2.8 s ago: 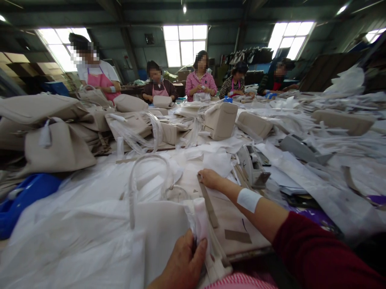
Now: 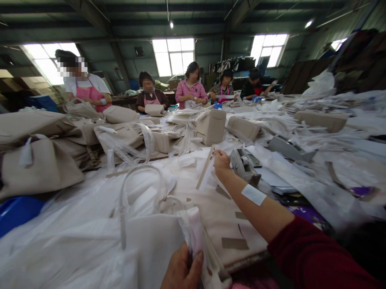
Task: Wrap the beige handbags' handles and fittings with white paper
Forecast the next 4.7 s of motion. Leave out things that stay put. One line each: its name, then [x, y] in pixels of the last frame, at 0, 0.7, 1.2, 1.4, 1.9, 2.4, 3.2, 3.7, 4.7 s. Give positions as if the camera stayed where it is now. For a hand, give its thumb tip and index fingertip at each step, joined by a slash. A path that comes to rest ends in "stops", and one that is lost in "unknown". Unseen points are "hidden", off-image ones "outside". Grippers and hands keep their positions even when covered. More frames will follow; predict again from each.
beige handbag with white wrapping and sleeved handles: [163, 250] [162, 252] [163, 251] [162, 250] [162, 249] [162, 249] [172, 251] [166, 260] [157, 266]
white paper strip: hidden [205, 176] [211, 161] [205, 168] [209, 182] [218, 180] [210, 232] [205, 234] [194, 240]
left hand: [201, 252]/[204, 255] [203, 253]/[205, 253] [203, 251]/[205, 253] [203, 251]/[205, 259] [202, 251]/[204, 256] [204, 252]/[205, 256] [203, 253]/[207, 255] [203, 256]/[207, 253] [201, 260]/[202, 266]
right hand: [215, 151]/[212, 154] [212, 153]/[207, 156] [211, 151]/[204, 159] [203, 164]/[203, 167] [201, 173]/[201, 168] [205, 168]/[202, 172] [216, 236]/[214, 246] [212, 237]/[211, 245] [199, 265]/[193, 261]

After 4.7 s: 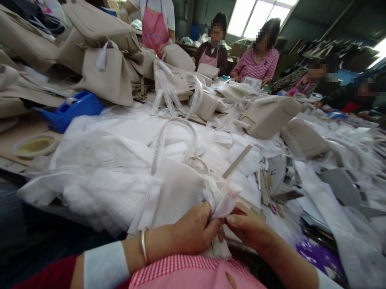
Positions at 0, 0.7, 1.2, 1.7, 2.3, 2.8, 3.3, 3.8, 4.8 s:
white paper strip: [226, 204] [226, 201] [225, 205] [228, 208] [220, 203] [219, 204] [218, 205] [211, 214] [214, 209]
left hand: [223, 221]/[219, 225] [226, 218]/[224, 227] [221, 220]/[220, 225] [224, 222]/[223, 228] [228, 221]/[224, 228] [226, 218]/[221, 236] [224, 221]/[215, 235] [218, 223]/[215, 229] [222, 218]/[217, 231]
right hand: [226, 224]/[216, 217] [218, 208]/[214, 212] [224, 219]/[219, 218] [227, 224]/[217, 220] [218, 208]/[213, 210] [232, 209]/[216, 210] [232, 234]/[233, 237] [212, 210]/[213, 217] [221, 211]/[212, 205]

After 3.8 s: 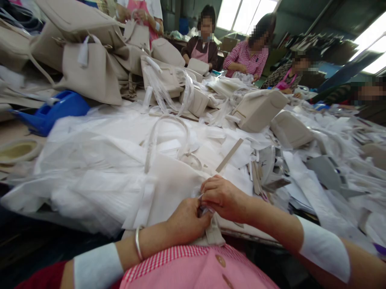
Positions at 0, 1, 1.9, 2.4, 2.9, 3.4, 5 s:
right hand: [204, 202]/[206, 209] [213, 203]/[204, 198] [206, 203]/[209, 205] [210, 204]/[214, 207] [211, 216]/[214, 213] [217, 217]/[214, 215] [282, 180]/[284, 186]

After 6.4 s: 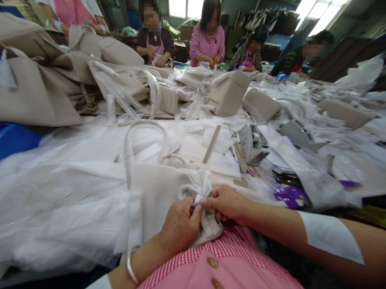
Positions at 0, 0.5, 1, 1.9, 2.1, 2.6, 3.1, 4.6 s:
beige handbag with white wrapping and sleeved handles: [168, 202] [170, 202] [171, 206] [177, 208] [175, 208] [173, 204] [165, 207] [190, 204]
white paper strip: [198, 199] [198, 200] [200, 201] [203, 199] [200, 197] [198, 196] [198, 197] [224, 203]
short brown strip: hidden hidden hidden hidden hidden [227, 196] [239, 179] hidden
left hand: [200, 205]/[198, 216] [202, 203]/[202, 214] [202, 203]/[203, 215] [191, 190]/[185, 181] [197, 191]/[192, 191] [181, 192]/[178, 189] [114, 193]/[111, 190] [152, 219]/[147, 243]
right hand: [199, 202]/[210, 208] [204, 205]/[211, 210] [205, 201]/[204, 205] [202, 198]/[194, 191] [213, 191]/[208, 187] [230, 199]/[230, 200] [237, 180]/[236, 177] [215, 186]/[213, 185]

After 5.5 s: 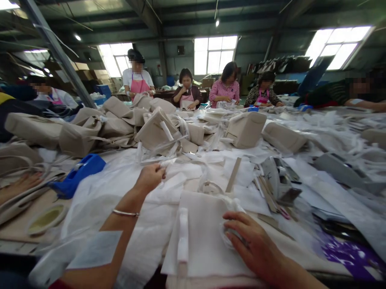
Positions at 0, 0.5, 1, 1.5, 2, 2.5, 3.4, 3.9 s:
beige handbag with white wrapping and sleeved handles: [210, 234] [208, 233] [207, 251] [210, 252] [209, 246] [209, 245] [212, 245] [208, 247]
right hand: [231, 236]/[224, 229] [228, 231]/[221, 229] [196, 220]/[195, 231] [195, 223]/[199, 247] [200, 259]/[200, 275] [202, 241]/[204, 259] [201, 212]/[208, 225] [208, 219]/[206, 224]

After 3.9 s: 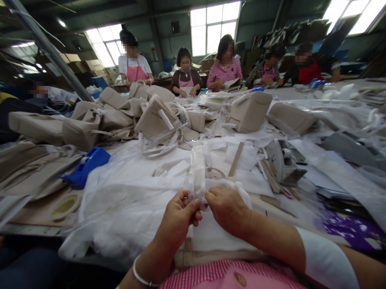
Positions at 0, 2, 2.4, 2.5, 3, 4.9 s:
beige handbag with white wrapping and sleeved handles: [209, 225] [196, 192] [208, 222] [210, 222] stops
left hand: [201, 200]/[197, 198] [198, 207]/[193, 212] [203, 205]/[203, 218] [204, 207]/[204, 219] [202, 200]/[201, 208] [203, 210]/[207, 213]

